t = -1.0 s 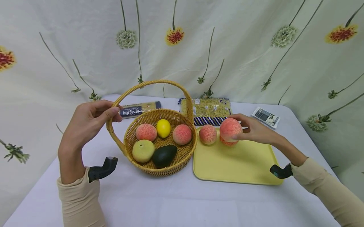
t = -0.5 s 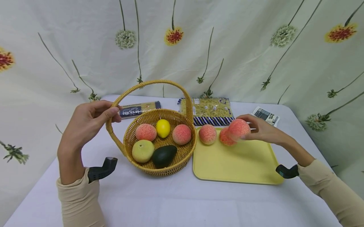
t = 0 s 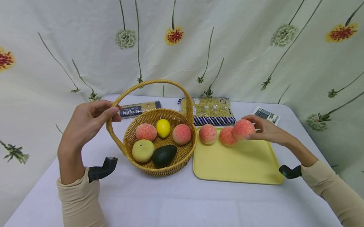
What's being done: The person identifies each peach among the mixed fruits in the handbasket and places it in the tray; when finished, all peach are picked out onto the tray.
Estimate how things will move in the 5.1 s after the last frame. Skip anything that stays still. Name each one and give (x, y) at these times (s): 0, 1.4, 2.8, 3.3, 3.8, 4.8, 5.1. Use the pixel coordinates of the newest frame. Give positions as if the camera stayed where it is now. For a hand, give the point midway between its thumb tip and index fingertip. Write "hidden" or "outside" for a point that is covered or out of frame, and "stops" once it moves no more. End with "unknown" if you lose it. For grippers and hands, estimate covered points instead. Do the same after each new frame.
pink peach: (243, 130) (251, 133) (251, 137) stops
right hand: (235, 128) (243, 131) (243, 135) (244, 134) (244, 133) (230, 121) (222, 120)

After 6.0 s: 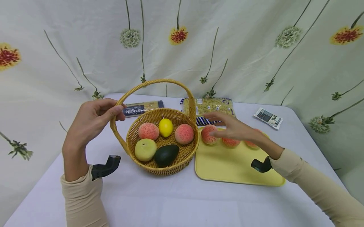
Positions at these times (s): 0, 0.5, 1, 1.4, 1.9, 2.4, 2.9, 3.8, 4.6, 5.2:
right hand: (199, 124) (190, 125) (182, 127) (176, 126) (172, 130) (172, 131) (173, 135) (171, 135) (171, 135) (172, 133)

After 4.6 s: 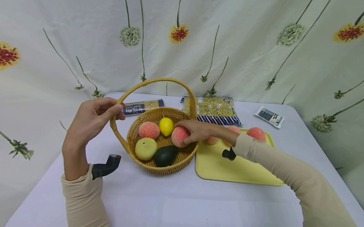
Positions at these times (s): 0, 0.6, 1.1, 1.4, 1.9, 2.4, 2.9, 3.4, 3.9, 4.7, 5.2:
pink peach: (181, 137) (183, 134) (190, 132) (199, 132) (210, 135) (215, 144) (215, 149) (214, 156) (214, 157) stops
right hand: (171, 134) (173, 132) (182, 129) (190, 129) (202, 132) (206, 141) (207, 147) (207, 153) (206, 155) (205, 155) (203, 150)

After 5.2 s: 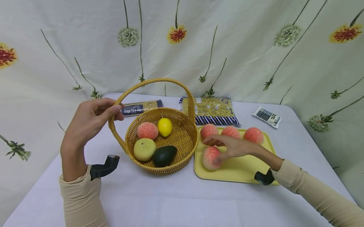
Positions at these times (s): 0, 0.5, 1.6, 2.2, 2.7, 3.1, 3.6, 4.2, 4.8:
yellow lemon: (165, 127) (165, 127) (165, 127) (165, 127) (165, 127) (165, 127) (165, 127) (168, 132) (171, 134)
right hand: (202, 150) (195, 140) (154, 132) (142, 127) (139, 124) (138, 125) (139, 125) (137, 129) (138, 131)

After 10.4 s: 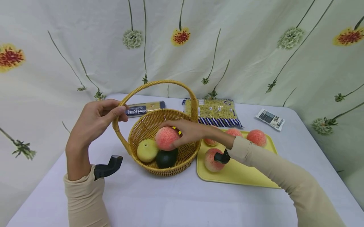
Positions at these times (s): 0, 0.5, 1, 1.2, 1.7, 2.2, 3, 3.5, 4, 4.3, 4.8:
pink peach: (167, 139) (177, 136) (186, 138) (189, 139) (197, 143) (207, 145) (234, 148) (240, 155) (242, 159) stops
right hand: (158, 137) (167, 135) (177, 136) (180, 138) (189, 140) (199, 142) (225, 146) (232, 152) (234, 157) stops

